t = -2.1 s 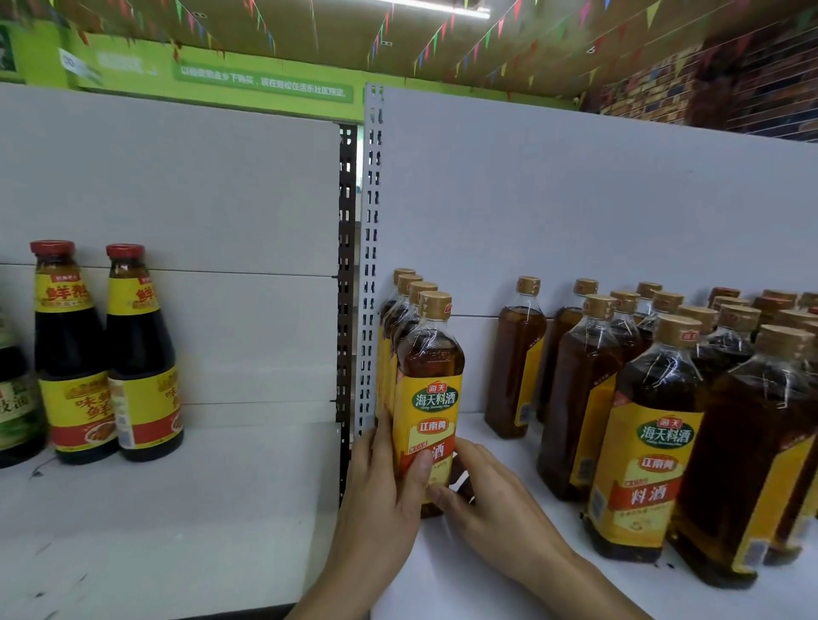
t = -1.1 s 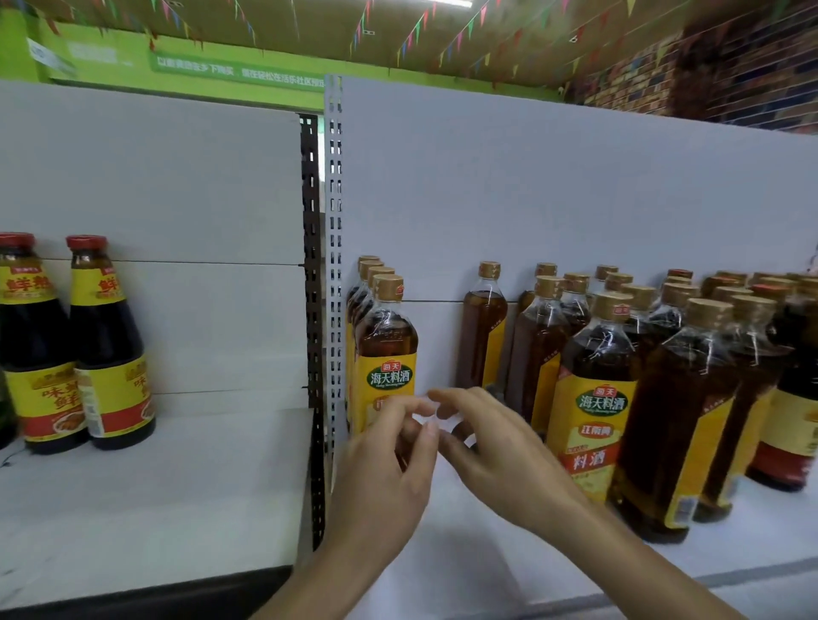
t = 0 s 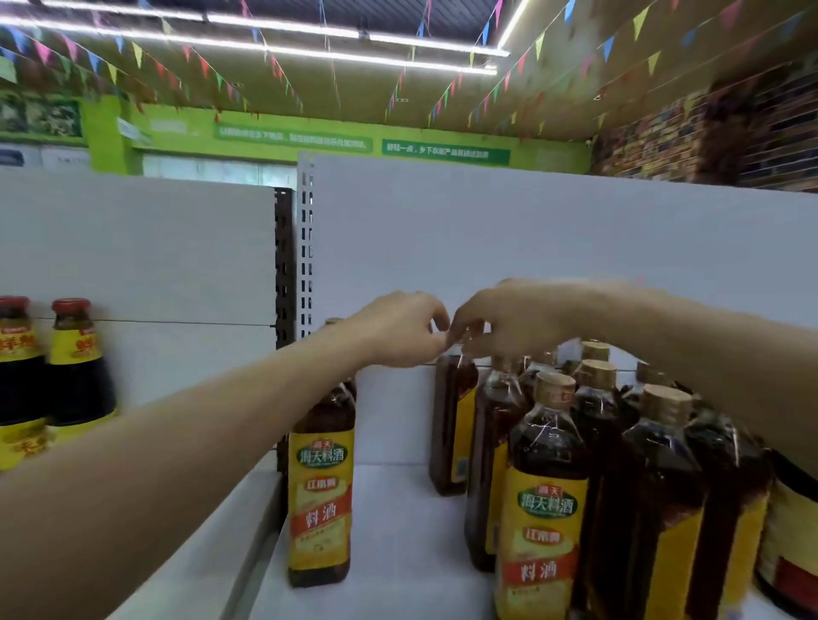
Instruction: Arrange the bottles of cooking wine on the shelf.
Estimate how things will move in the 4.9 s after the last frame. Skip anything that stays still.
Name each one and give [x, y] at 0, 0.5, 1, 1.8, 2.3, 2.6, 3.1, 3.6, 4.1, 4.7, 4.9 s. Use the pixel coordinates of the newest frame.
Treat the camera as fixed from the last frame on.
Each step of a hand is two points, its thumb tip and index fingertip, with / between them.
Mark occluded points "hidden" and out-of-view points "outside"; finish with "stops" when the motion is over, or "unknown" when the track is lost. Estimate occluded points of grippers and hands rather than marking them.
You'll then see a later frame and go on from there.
yellow-labeled cooking wine bottle: [454, 419] [455, 414] [441, 413] [411, 408] [407, 406] [409, 404] [399, 411] stops
yellow-labeled cooking wine bottle: [492, 460] [492, 460] [492, 460] [492, 460] [492, 460] [492, 460] [496, 453] [457, 437] [424, 426] [413, 425] [413, 425]
left hand: [461, 329]/[448, 335] [479, 328]/[441, 336] [457, 347]/[449, 338] [424, 343]/[423, 326] [426, 347]/[418, 325] [433, 327]/[425, 306] [470, 363]/[454, 354] [464, 380]/[438, 380] [431, 375]/[406, 357] [411, 373]/[400, 357] [413, 371]/[401, 356]
right hand: [458, 346]/[449, 341] [472, 322]/[453, 310] [450, 329]/[459, 341] [428, 341]/[424, 333] [428, 348]/[420, 333] [452, 345]/[446, 347] [502, 375]/[482, 371] [446, 354]/[447, 350] [415, 348]/[426, 346] [404, 345]/[410, 339] [404, 345]/[409, 338]

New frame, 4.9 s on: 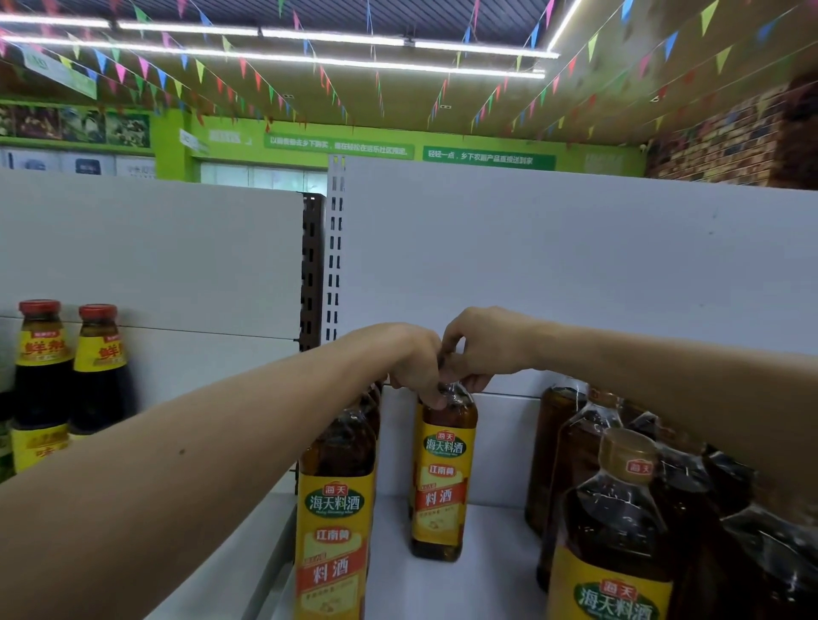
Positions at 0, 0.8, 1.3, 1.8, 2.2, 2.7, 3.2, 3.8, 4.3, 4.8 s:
yellow-labeled cooking wine bottle: [613, 550] [613, 550] [613, 550] outside [565, 583] [479, 521] [449, 498] [446, 494] [444, 506] [444, 506]
yellow-labeled cooking wine bottle: [688, 499] [688, 499] [688, 499] [688, 499] [688, 499] [688, 499] [688, 499] [688, 499] [688, 499] [658, 572]
left hand: [445, 403]/[432, 382] [449, 387]/[427, 371] [524, 435]/[502, 423] [641, 550]/[608, 496] [591, 525]/[554, 491] [493, 458]/[471, 437] [458, 431]/[428, 408] [453, 418]/[426, 405] [539, 392]/[508, 390] [638, 436]/[618, 450]
right hand: [437, 373]/[443, 364] [463, 364]/[462, 321] [525, 405]/[525, 413] [613, 502]/[588, 471] [577, 477]/[550, 448] [489, 420]/[471, 401] [462, 402]/[445, 384] [457, 412]/[441, 381] [525, 396]/[501, 379] [616, 411]/[601, 402]

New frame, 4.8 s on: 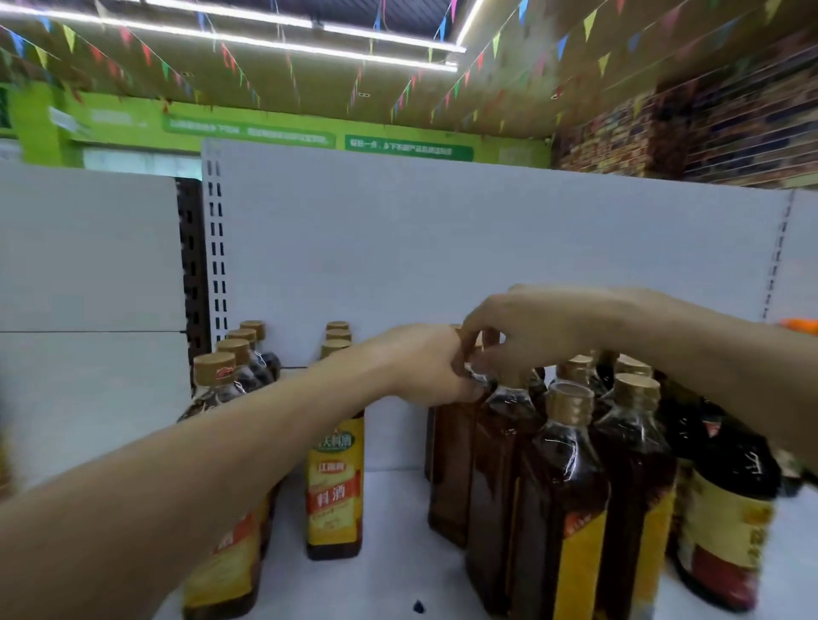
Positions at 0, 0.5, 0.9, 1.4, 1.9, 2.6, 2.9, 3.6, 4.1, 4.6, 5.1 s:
yellow-labeled cooking wine bottle: [498, 486] [495, 492] [447, 491] [429, 491] [383, 495] [334, 495] [332, 493] [330, 488] [339, 482] [336, 478] [331, 485]
left hand: [484, 381]/[466, 392] [505, 409]/[472, 416] [480, 412]/[451, 409] [439, 413]/[407, 411] [423, 410]/[398, 399] [356, 407]/[339, 392] [347, 406]/[344, 389] [344, 452]/[283, 361] unknown
right hand: [467, 362]/[460, 357] [484, 388]/[479, 384] [422, 381]/[437, 380] [380, 379]/[398, 379] [352, 372]/[378, 372] [316, 369]/[350, 378] [308, 371]/[338, 371] [307, 423]/[349, 345] [326, 500]/[353, 437] [327, 510]/[355, 446] [351, 455]/[369, 390]

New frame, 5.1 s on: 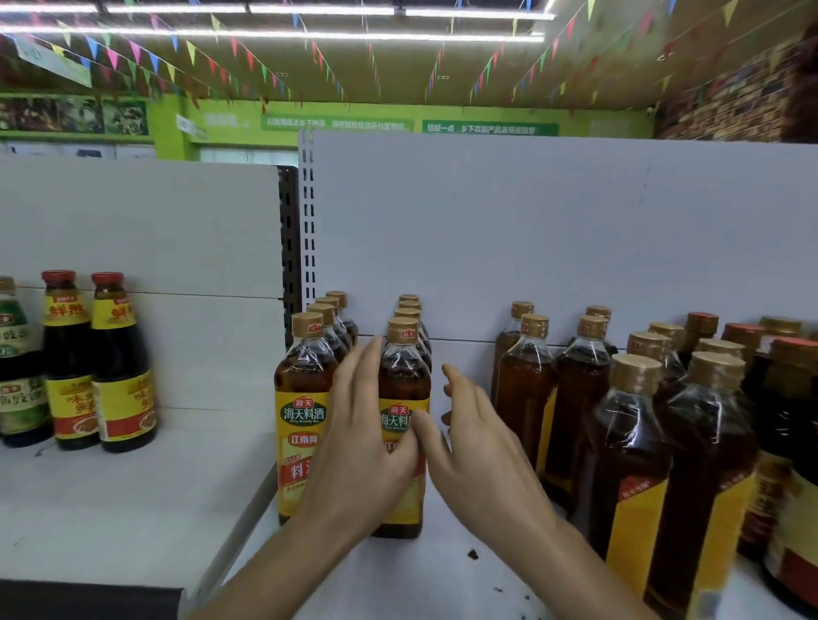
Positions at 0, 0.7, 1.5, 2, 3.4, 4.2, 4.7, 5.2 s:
yellow-labeled cooking wine bottle: [524, 403] [524, 403] [517, 410] [496, 404] [465, 375] [454, 374] hidden hidden
yellow-labeled cooking wine bottle: [506, 352] [506, 352] [506, 352] [506, 352] [521, 375] [484, 381] [463, 386] [459, 405]
left hand: [418, 414]/[378, 330] [500, 321]/[495, 283] [526, 346]/[506, 346] [526, 352]/[512, 344] [485, 325]/[472, 309] [477, 313]/[475, 302] [464, 297]/[468, 295] [482, 276]/[482, 258]
right hand: [416, 404]/[434, 351] [502, 304]/[486, 296] [526, 326]/[523, 328] [503, 316]/[518, 332] [531, 324]/[516, 318] [474, 325]/[495, 321] [453, 323]/[480, 322] [470, 303]/[489, 305]

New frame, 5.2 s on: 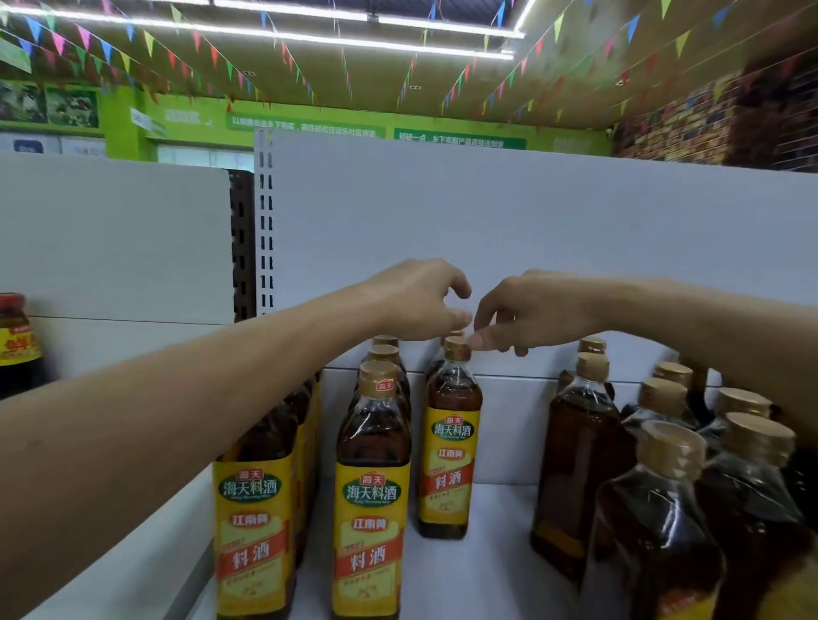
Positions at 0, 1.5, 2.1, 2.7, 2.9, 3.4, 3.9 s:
yellow-labeled cooking wine bottle: [654, 543] [535, 535] [469, 488] [460, 482] stops
left hand: [472, 309]/[470, 287] [572, 440]/[510, 432] [484, 396]/[456, 368] [470, 385]/[451, 355] [481, 389]/[460, 353] [467, 399]/[458, 358] [524, 360]/[506, 321]
right hand: [458, 342]/[477, 341] [525, 408]/[546, 391] [461, 379]/[478, 369] [453, 377]/[474, 359] [464, 385]/[471, 365] [462, 391]/[468, 356] [527, 357]/[515, 340]

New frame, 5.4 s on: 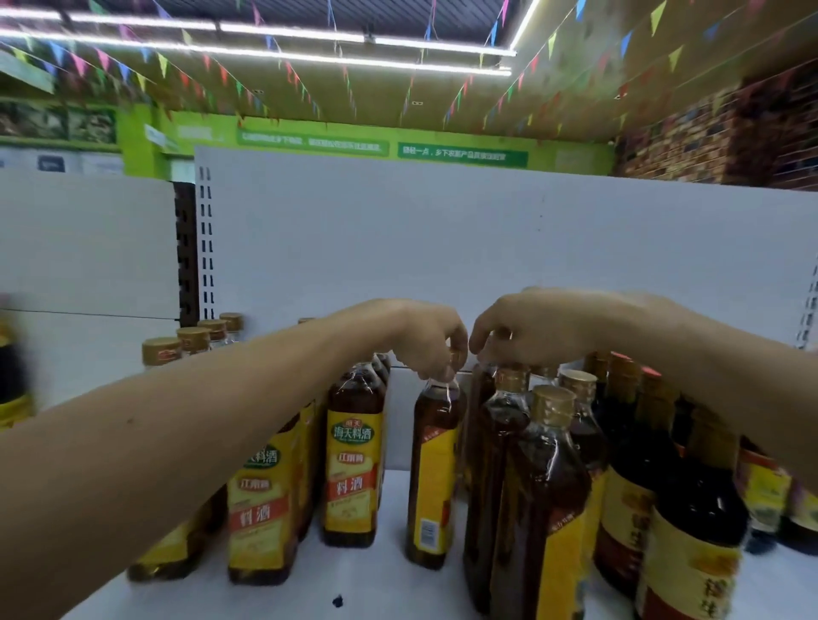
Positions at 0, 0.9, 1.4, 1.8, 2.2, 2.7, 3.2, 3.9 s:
yellow-labeled cooking wine bottle: [435, 463] [381, 484] [348, 484] [336, 483] [334, 478] [335, 466] stops
yellow-labeled cooking wine bottle: [491, 479] [489, 488] [474, 476] [455, 463] [440, 438] [433, 417] [431, 415] [435, 386]
left hand: [455, 370]/[461, 362] [415, 387]/[408, 376] [382, 386]/[379, 376] [369, 385]/[366, 374] [397, 360]/[370, 363] [409, 342]/[394, 334] [419, 337]/[409, 335] [553, 455]/[541, 403]
right hand: [474, 350]/[467, 353] [475, 401]/[485, 394] [473, 398]/[467, 384] [453, 386]/[459, 376] [426, 369]/[459, 365] [416, 359]/[449, 354] [417, 351]/[430, 324] [466, 357]/[460, 346]

